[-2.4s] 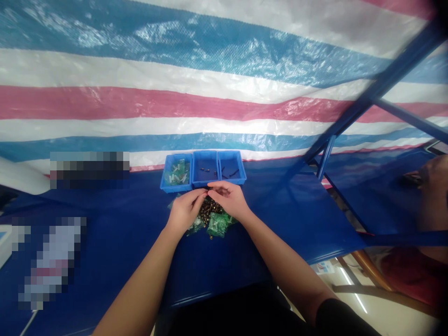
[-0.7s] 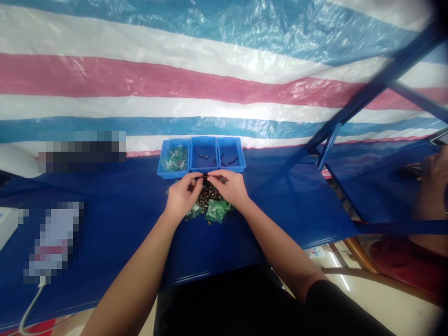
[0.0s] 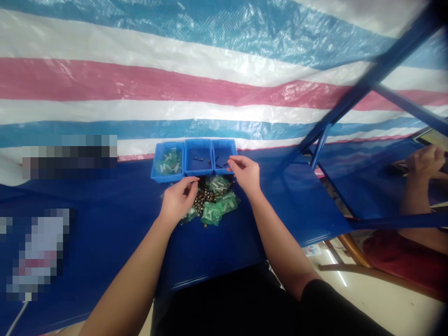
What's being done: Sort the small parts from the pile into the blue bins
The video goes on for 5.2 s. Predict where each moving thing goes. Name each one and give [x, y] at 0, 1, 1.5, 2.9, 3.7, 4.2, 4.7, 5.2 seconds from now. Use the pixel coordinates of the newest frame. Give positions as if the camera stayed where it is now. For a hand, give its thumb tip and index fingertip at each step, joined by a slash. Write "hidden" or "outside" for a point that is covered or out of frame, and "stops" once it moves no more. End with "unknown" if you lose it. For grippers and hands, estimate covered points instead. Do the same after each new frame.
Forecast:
small black part with metal tip: hidden [234, 180] [232, 181] [202, 182] stops
right hand: [231, 161]/[229, 158] [235, 184]/[232, 179] [235, 187]/[229, 183] [204, 187]/[200, 181] stops

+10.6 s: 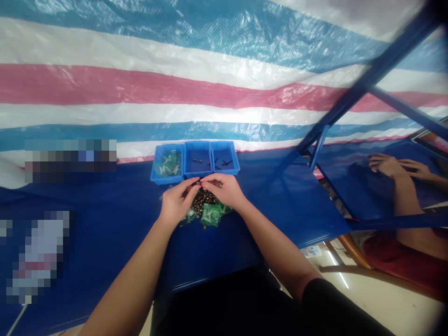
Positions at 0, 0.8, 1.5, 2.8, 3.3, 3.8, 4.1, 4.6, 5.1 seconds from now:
small black part with metal tip: [199, 181] [200, 180] [201, 180] [204, 177] [207, 174] [202, 151] stops
right hand: [203, 185]/[200, 183] [204, 184]/[202, 178] [205, 182]/[201, 180] [205, 180]/[204, 178] [208, 180]/[207, 175] [212, 182]/[208, 179] [206, 191]/[199, 188] [203, 189]/[200, 189] [205, 187]/[198, 185]

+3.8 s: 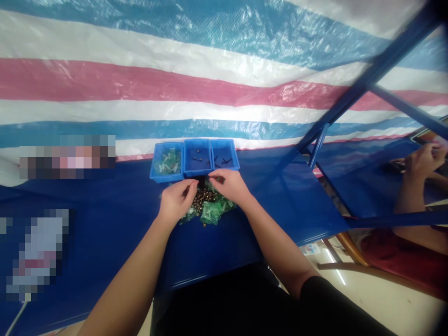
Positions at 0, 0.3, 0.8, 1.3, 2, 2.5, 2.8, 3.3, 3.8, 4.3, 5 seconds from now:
small black rod-shaped part: hidden hidden [204, 187] [201, 183] [201, 179] stops
right hand: [212, 180]/[208, 177] [205, 189]/[198, 186] [203, 188]/[200, 187] [205, 185]/[198, 183] [204, 183]/[199, 177] [202, 180]/[199, 179] [200, 184]/[201, 181] [201, 182]/[200, 179] stops

